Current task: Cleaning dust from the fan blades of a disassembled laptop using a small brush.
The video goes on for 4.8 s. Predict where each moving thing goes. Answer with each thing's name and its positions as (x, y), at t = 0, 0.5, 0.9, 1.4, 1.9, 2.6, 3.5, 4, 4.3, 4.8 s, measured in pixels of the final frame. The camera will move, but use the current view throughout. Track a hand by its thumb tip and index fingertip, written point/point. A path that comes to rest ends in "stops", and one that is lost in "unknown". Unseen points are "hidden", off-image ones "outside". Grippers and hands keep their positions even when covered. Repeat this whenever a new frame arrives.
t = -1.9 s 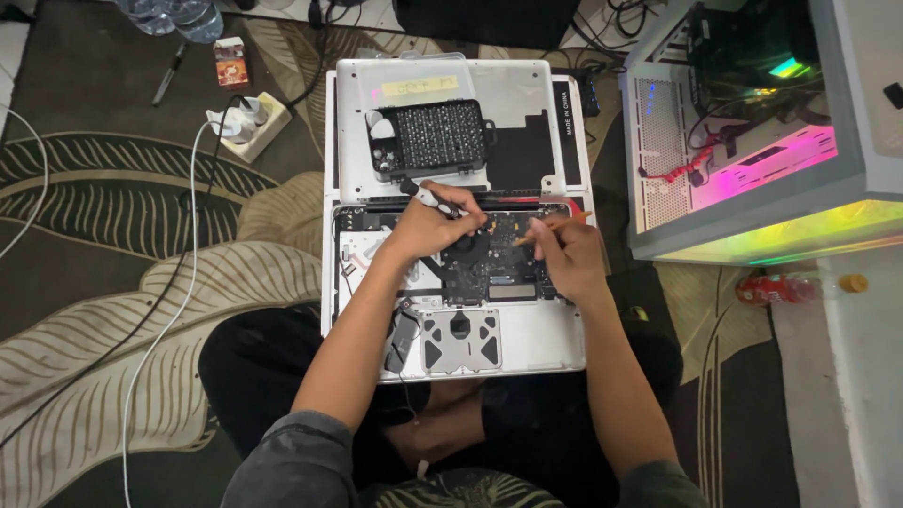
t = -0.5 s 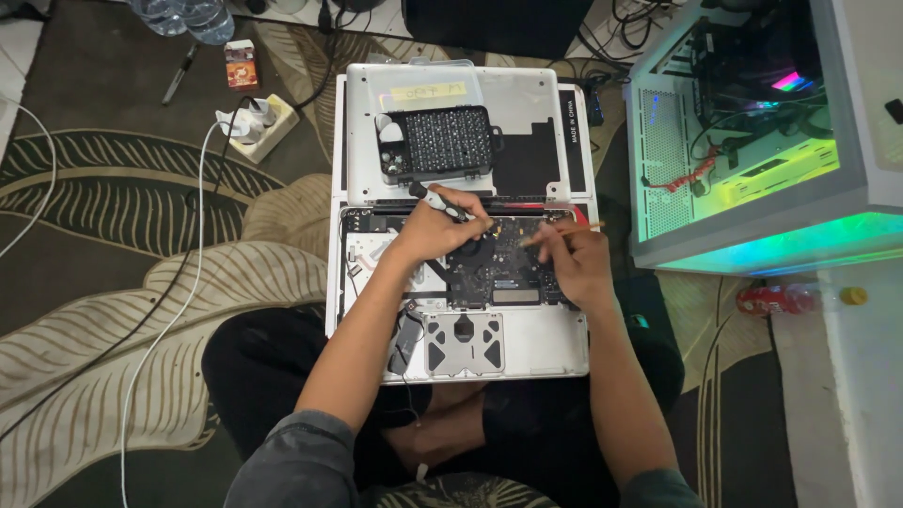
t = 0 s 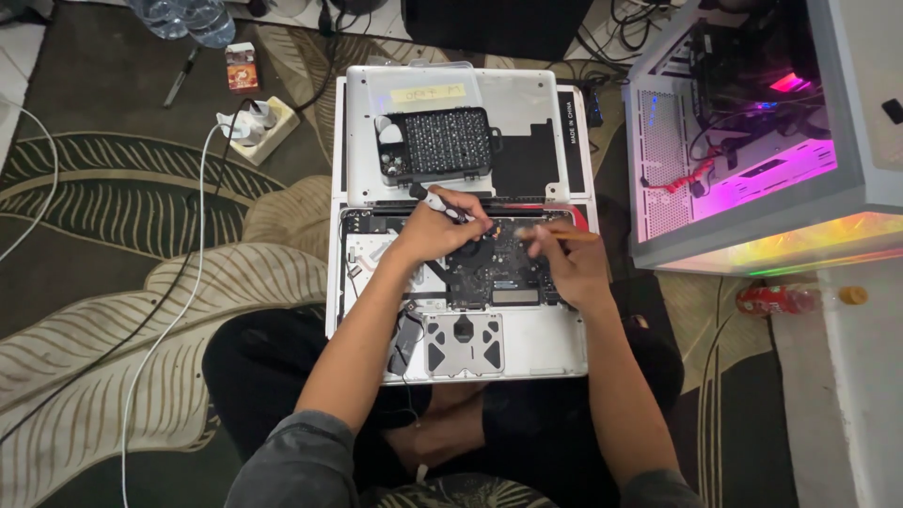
small orange brush: (559, 234) (555, 234) (555, 237) (556, 234) (566, 228) (569, 227) (575, 221) (571, 222) (573, 223) (557, 240)
right hand: (536, 227)/(528, 240) (535, 231)/(527, 238) (535, 234)/(528, 239) (539, 227)/(527, 237) (550, 216)/(534, 222) (555, 215)/(538, 220) (565, 206)/(545, 215) (559, 212)/(542, 219) (560, 211)/(543, 219) (538, 232)/(527, 250)

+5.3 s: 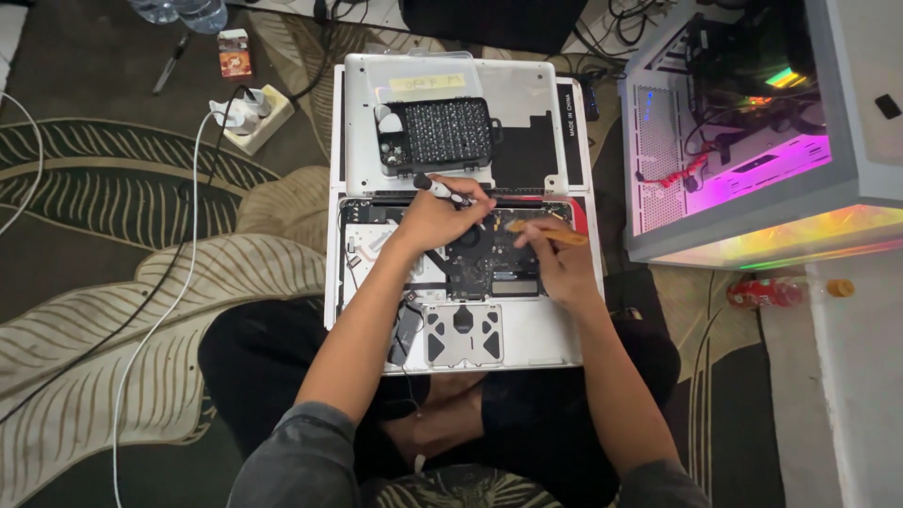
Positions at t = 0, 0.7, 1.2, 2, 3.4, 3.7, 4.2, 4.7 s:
small orange brush: (547, 233) (521, 273) (521, 271) (528, 254) (557, 218) (541, 235) (521, 208) (567, 207)
right hand: (526, 229)/(519, 237) (499, 276)/(493, 281) (494, 274)/(491, 280) (513, 276)/(512, 237) (570, 212)/(561, 215) (542, 235)/(542, 232) (524, 208)/(521, 208) (566, 203)/(559, 198)

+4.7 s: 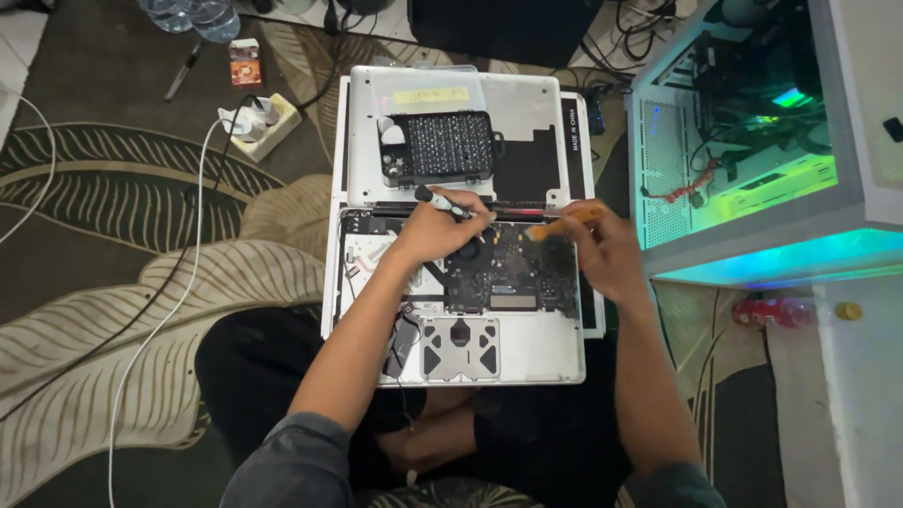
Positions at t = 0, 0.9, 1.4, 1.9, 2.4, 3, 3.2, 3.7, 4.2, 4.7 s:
small orange brush: (567, 223) (558, 221) (546, 247) (545, 227) (550, 223) (564, 219) (555, 246) (563, 237) (595, 205) (556, 225)
right hand: (565, 219)/(559, 214) (558, 216)/(552, 214) (548, 239)/(544, 244) (547, 221)/(543, 223) (557, 216)/(555, 220) (565, 215)/(562, 215) (557, 240)/(557, 239) (565, 234)/(567, 231) (599, 204)/(596, 202) (557, 221)/(559, 219)

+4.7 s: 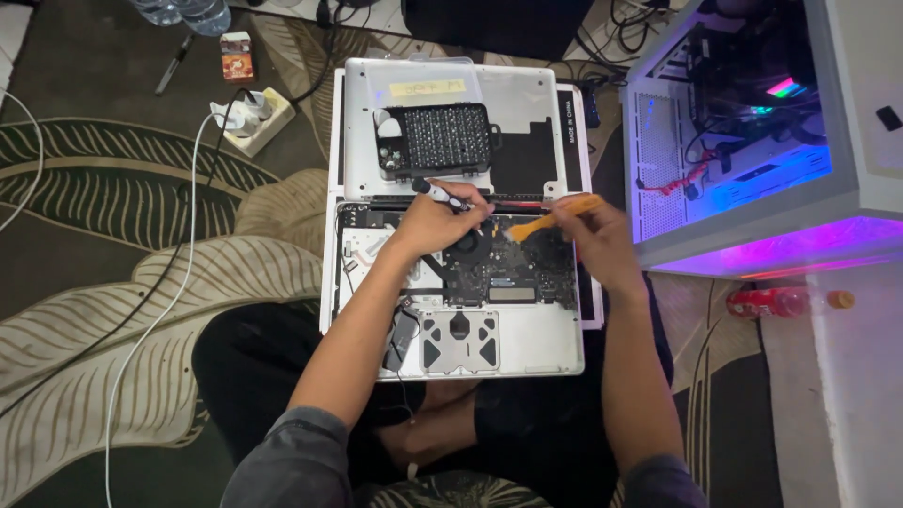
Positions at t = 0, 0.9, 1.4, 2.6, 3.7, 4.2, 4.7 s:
small orange brush: (555, 217) (577, 207) (554, 250) (574, 233) (623, 210) (609, 274) (598, 263)
right hand: (555, 213)/(557, 211) (580, 202)/(578, 199) (556, 247)/(558, 245) (574, 228)/(576, 231) (630, 202)/(627, 211) (613, 267)/(616, 263) (602, 259)/(607, 262)

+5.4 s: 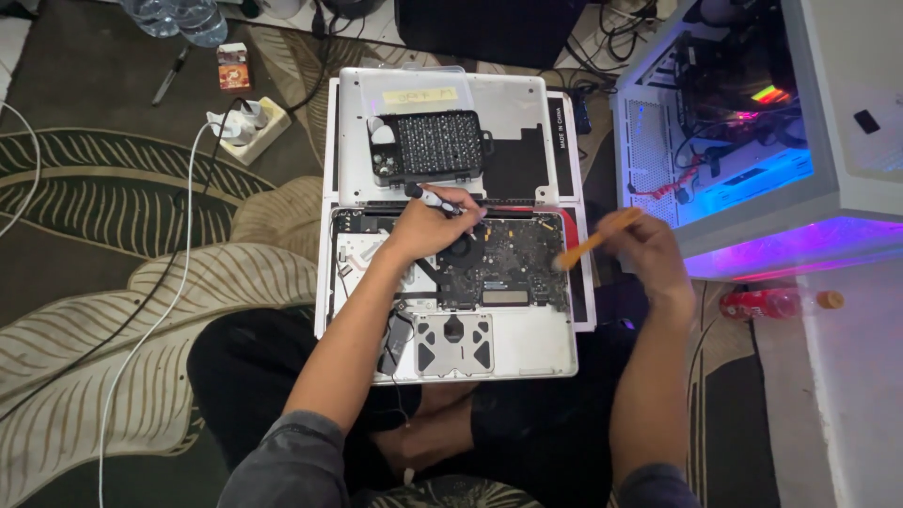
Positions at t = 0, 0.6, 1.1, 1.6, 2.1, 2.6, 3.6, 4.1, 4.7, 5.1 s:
small orange brush: (597, 238) (567, 257) (565, 245) (569, 226) (593, 206) (587, 210) (538, 246) (533, 232) (514, 259) (500, 288)
right hand: (605, 227)/(603, 230) (571, 242)/(568, 249) (573, 234)/(567, 241) (575, 215)/(570, 219) (603, 202)/(596, 202) (598, 206)/(591, 209) (537, 238)/(539, 243) (537, 227)/(534, 232) (511, 261)/(508, 260) (504, 282)/(497, 286)

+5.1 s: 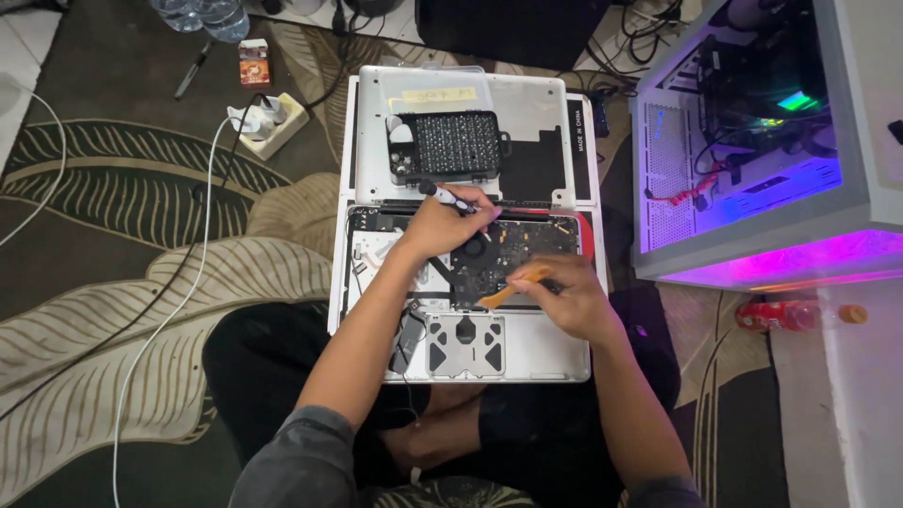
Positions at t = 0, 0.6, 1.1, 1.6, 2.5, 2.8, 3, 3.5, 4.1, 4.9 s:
small orange brush: (514, 289) (542, 241) (531, 249) (500, 280) (497, 236) (514, 259) (539, 219) (558, 214) (537, 263) (550, 255)
left hand: (489, 218)/(490, 225) (487, 216)/(490, 220) (488, 215)/(490, 220) (486, 202)/(484, 213) (484, 197)/(484, 206) (489, 196)/(487, 205) (489, 199)/(487, 208) (490, 205)/(489, 213) stops
right hand: (518, 284)/(511, 288) (544, 236)/(541, 244) (533, 244)/(528, 250) (505, 273)/(503, 279) (503, 229)/(506, 242) (512, 252)/(514, 258) (542, 214)/(542, 223) (564, 207)/(565, 220) (537, 253)/(541, 260) (550, 247)/(553, 251)

